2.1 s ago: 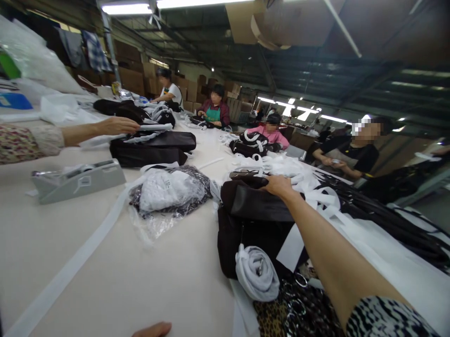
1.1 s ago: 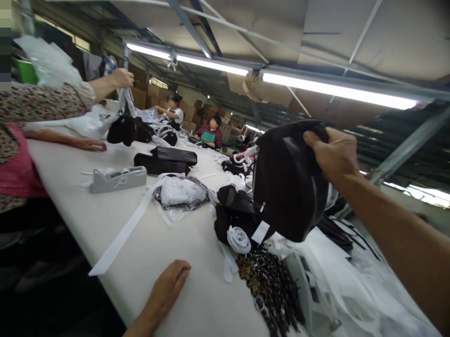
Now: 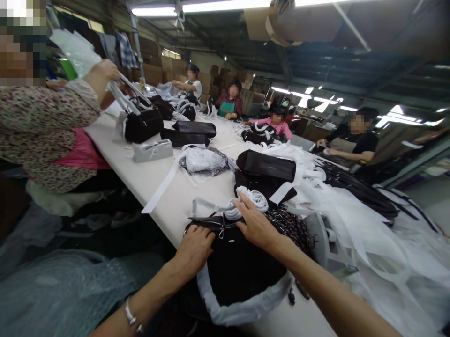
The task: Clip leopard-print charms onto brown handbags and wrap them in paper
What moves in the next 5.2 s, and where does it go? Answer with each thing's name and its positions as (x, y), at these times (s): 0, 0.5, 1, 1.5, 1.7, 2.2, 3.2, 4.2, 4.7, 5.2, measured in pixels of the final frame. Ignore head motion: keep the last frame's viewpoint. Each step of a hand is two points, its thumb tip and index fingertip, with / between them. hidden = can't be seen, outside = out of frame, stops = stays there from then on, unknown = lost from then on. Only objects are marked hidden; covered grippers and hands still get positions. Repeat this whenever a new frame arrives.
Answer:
dark brown handbag with white-wrapped handles: (239, 270) (241, 263) (236, 268) (233, 274) (235, 274) (236, 283) (235, 283) (215, 265) (208, 267) (215, 273)
rolled white-wrapped strap: (234, 210) (235, 209) (232, 208) (226, 209) (224, 202) (217, 227) hidden hidden hidden hidden
left hand: (212, 249)/(215, 240) (216, 239)/(215, 232) (216, 239)/(219, 234) (213, 240)/(215, 241) (213, 243)/(217, 244) (218, 249)/(220, 248) (221, 234)/(228, 225) (184, 237)/(200, 234) (160, 279)/(169, 282) (213, 175)/(205, 163)
right hand: (242, 222)/(234, 201) (256, 204)/(255, 198) (234, 210)/(228, 202) (232, 212)/(230, 210) (226, 209)/(224, 202) (228, 236)/(227, 230) unknown

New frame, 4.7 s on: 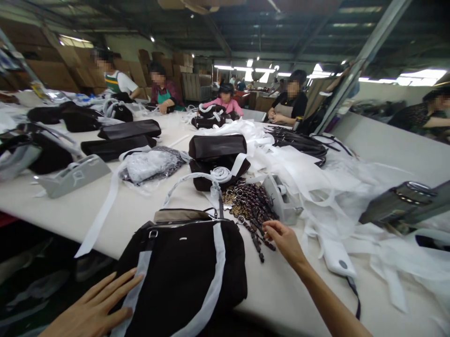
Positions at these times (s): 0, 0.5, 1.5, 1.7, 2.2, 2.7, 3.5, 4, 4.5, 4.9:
leopard-print charm with metal ring: hidden hidden (256, 234) (257, 231) (249, 226) (211, 255) (195, 306) (180, 299) (182, 306) (176, 303)
left hand: (118, 320)/(131, 316) (139, 181)/(130, 170) (213, 213)/(218, 214) (216, 203)/(218, 203) (213, 201)/(209, 199) (208, 243)/(210, 240) (192, 294)/(191, 287) (174, 274)/(174, 266) outside (185, 325)/(196, 306)
right hand: (266, 227)/(264, 226) (267, 230)/(264, 228) (244, 221)/(243, 213) (249, 216)/(248, 209) (247, 224)/(246, 205) (220, 262)/(219, 241) (213, 267)/(215, 268) (197, 297)/(204, 308) (200, 287)/(201, 293) (192, 315)/(190, 319)

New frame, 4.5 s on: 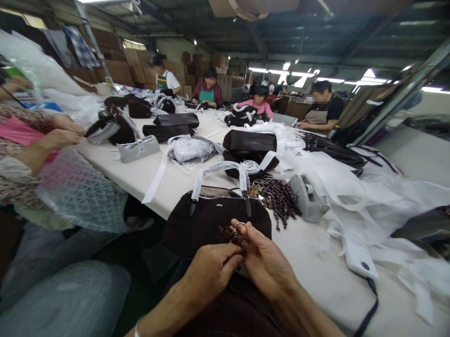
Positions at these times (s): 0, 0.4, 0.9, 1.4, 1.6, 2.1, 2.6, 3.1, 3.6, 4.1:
leopard-print charm with metal ring: (231, 234) (228, 230) (221, 244) (231, 247) (233, 245) (242, 238) (259, 225) (256, 205) (252, 206) (250, 209)
left hand: (241, 258)/(247, 260) (235, 242)/(239, 239) (232, 228)/(231, 232) (242, 218)/(236, 219) (245, 217)/(238, 218) (246, 214)/(239, 212) (240, 197)/(240, 200) (248, 195)/(245, 196) stops
right hand: (247, 223)/(244, 230) (243, 234)/(238, 240) (250, 229)/(247, 224) (244, 231)/(242, 233) (245, 230)/(241, 233) (249, 223)/(246, 231) (258, 205)/(260, 216) (253, 191)/(255, 195) (254, 193)/(255, 197) (249, 194)/(251, 200)

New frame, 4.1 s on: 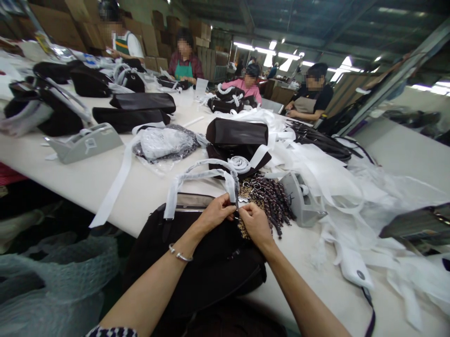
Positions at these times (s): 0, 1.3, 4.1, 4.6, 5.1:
dark brown handbag with white-wrapped handles: (197, 260) (198, 273) stops
leopard-print charm with metal ring: (243, 227) (242, 243) hidden (235, 238) (219, 225)
white wrapping paper sheet: hidden hidden (334, 175) (431, 116) outside
left hand: (239, 209)/(239, 206) (247, 240)/(242, 236) unknown
right hand: (241, 208)/(243, 214) (226, 315)/(219, 297) (345, 186)/(339, 185) outside outside

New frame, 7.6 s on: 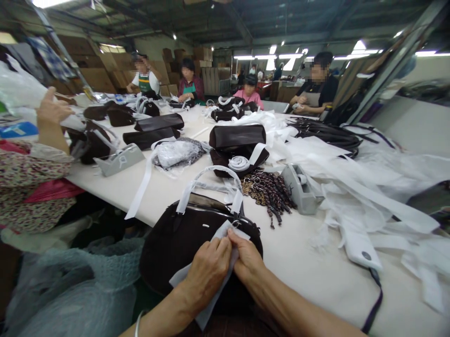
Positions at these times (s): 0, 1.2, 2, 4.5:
white wrapping paper sheet: (211, 276) (206, 270) (201, 278) (211, 254)
left hand: (221, 251)/(232, 242) (226, 233)/(222, 238) (224, 238)/(221, 236) (226, 233)/(227, 236)
right hand: (227, 228)/(231, 231) (226, 225)/(226, 226) (228, 237)/(223, 239) unknown

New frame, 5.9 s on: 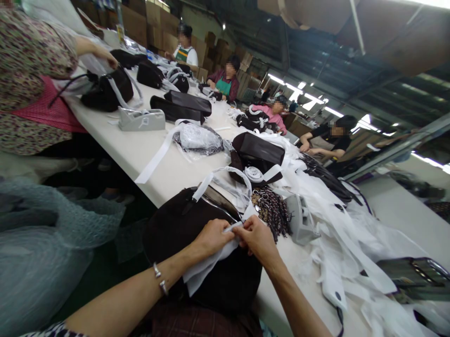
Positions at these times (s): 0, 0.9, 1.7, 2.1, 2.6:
dark brown handbag with white-wrapped handles: (204, 248) (204, 248) (202, 257) (208, 248) (203, 235)
white wrapping paper sheet: (210, 259) (215, 250) (200, 278) (198, 281) (199, 262)
left hand: (232, 234)/(231, 237) (237, 238)/(233, 239) (226, 251)/(226, 240) (206, 261)/(209, 257) (196, 258)/(203, 252)
right hand: (236, 228)/(245, 229) (250, 242)/(242, 225) (228, 257)/(221, 248) (220, 264)/(220, 268) (212, 254)/(214, 252)

